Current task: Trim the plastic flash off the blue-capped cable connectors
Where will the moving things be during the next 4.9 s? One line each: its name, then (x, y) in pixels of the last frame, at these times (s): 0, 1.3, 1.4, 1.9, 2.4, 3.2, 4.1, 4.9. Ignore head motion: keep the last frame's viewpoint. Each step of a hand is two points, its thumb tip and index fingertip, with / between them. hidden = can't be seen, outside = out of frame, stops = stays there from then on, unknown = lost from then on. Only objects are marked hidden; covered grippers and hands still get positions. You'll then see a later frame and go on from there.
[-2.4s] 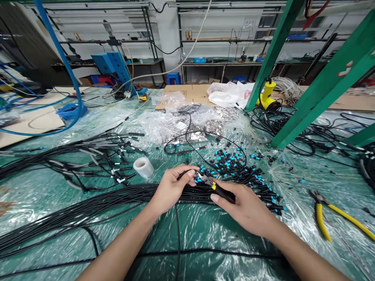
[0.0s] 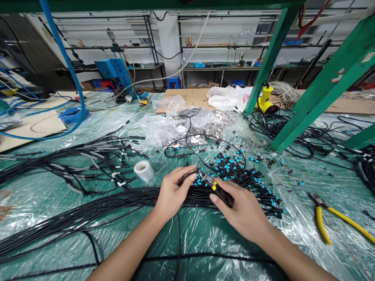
left hand: (194, 174)/(197, 167) (196, 176)/(199, 184) (195, 176)/(198, 184) (198, 181)/(200, 190) (197, 181)/(200, 187) (200, 177)/(206, 178) (198, 175)/(198, 190) (201, 178)/(202, 192)
right hand: (214, 196)/(211, 180) (215, 196)/(206, 184) (215, 196)/(204, 190) (218, 194)/(214, 172) stops

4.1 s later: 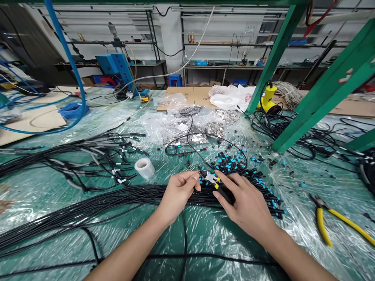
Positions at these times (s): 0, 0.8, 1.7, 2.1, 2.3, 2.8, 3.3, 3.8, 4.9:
single black cable with connector: (185, 225) (186, 227) (186, 225) (181, 226) (181, 226) (175, 228) (175, 228) (175, 228) (183, 225)
left hand: (200, 173)/(200, 189) (203, 177)/(203, 191) (200, 175)/(202, 179) (201, 180)/(202, 187) (201, 178)/(201, 188) (197, 181)/(199, 180) (195, 178)/(196, 175) (196, 179)/(198, 177) (197, 173)/(199, 176)
right hand: (218, 193)/(215, 172) (217, 193)/(216, 172) (216, 194)/(217, 170) (220, 194)/(216, 175) (220, 194)/(216, 177) (221, 195)/(216, 176) (214, 198)/(211, 178) (217, 197)/(213, 179) (222, 189)/(218, 169)

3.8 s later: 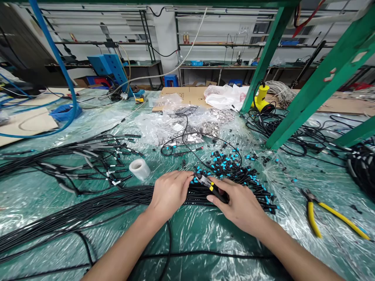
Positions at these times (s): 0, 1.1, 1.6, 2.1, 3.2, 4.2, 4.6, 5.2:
single black cable with connector: (169, 228) (178, 225) stops
right hand: (211, 195)/(208, 178) (216, 187)/(212, 168) (216, 190)/(211, 171) (210, 199)/(204, 183) (213, 195)/(207, 179) (213, 194)/(208, 177) (213, 195)/(211, 172) (211, 196)/(208, 175)

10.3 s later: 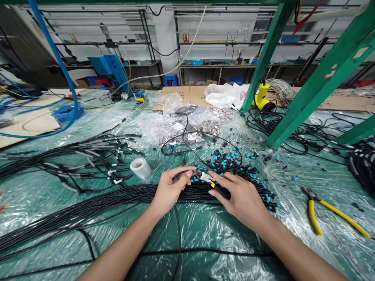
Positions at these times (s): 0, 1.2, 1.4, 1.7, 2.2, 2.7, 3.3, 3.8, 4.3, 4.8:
small cutters with black and yellow handles: (214, 183) (217, 180) (218, 177) (219, 184) (225, 172) (218, 179) (216, 184) (215, 187) stops
single black cable with connector: (178, 222) (179, 223) (178, 222) (188, 226) (197, 233) (182, 212) (176, 217) (170, 218) (171, 215) (171, 214)
left hand: (193, 172)/(196, 169) (192, 172)/(196, 169) (192, 171)/(196, 168) (208, 182)/(212, 190) (216, 192)/(219, 204) (196, 171)/(199, 173) (196, 180)/(196, 189) (193, 180)/(194, 186) (193, 175)/(196, 179) (191, 171)/(195, 176)
right hand: (214, 191)/(209, 172) (213, 188)/(211, 169) (213, 185)/(212, 165) (212, 188)/(210, 179) (218, 179)/(214, 172) (219, 182)/(213, 166) (218, 187)/(207, 173) (216, 190)/(206, 176) (211, 198)/(202, 182) (211, 197)/(199, 184)

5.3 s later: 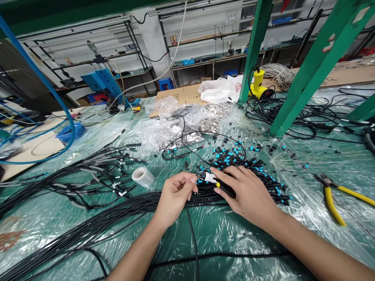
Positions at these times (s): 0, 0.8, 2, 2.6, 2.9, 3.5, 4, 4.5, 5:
small cutters with black and yellow handles: (219, 183) (217, 187) (219, 182) (218, 184) (218, 186) (216, 191) (218, 183) (219, 184) (221, 188)
single black cable with connector: (192, 226) (192, 227) (200, 225) (203, 226) (200, 226) (195, 226) (206, 225) (206, 226) (191, 227)
left hand: (197, 177)/(199, 184) (196, 177)/(198, 177) (199, 178)/(201, 177) (200, 179)/(201, 178) (199, 178)/(201, 178) (194, 176)/(199, 177) (202, 179)/(201, 175) (203, 179)/(203, 179) (198, 179)/(203, 179)
right hand: (218, 189)/(211, 170) (212, 197)/(205, 179) (217, 190)/(212, 168) (217, 190)/(212, 169) (215, 193)/(210, 171) (213, 200)/(200, 191) (216, 192)/(211, 168) (218, 190)/(213, 167) (216, 201)/(206, 180)

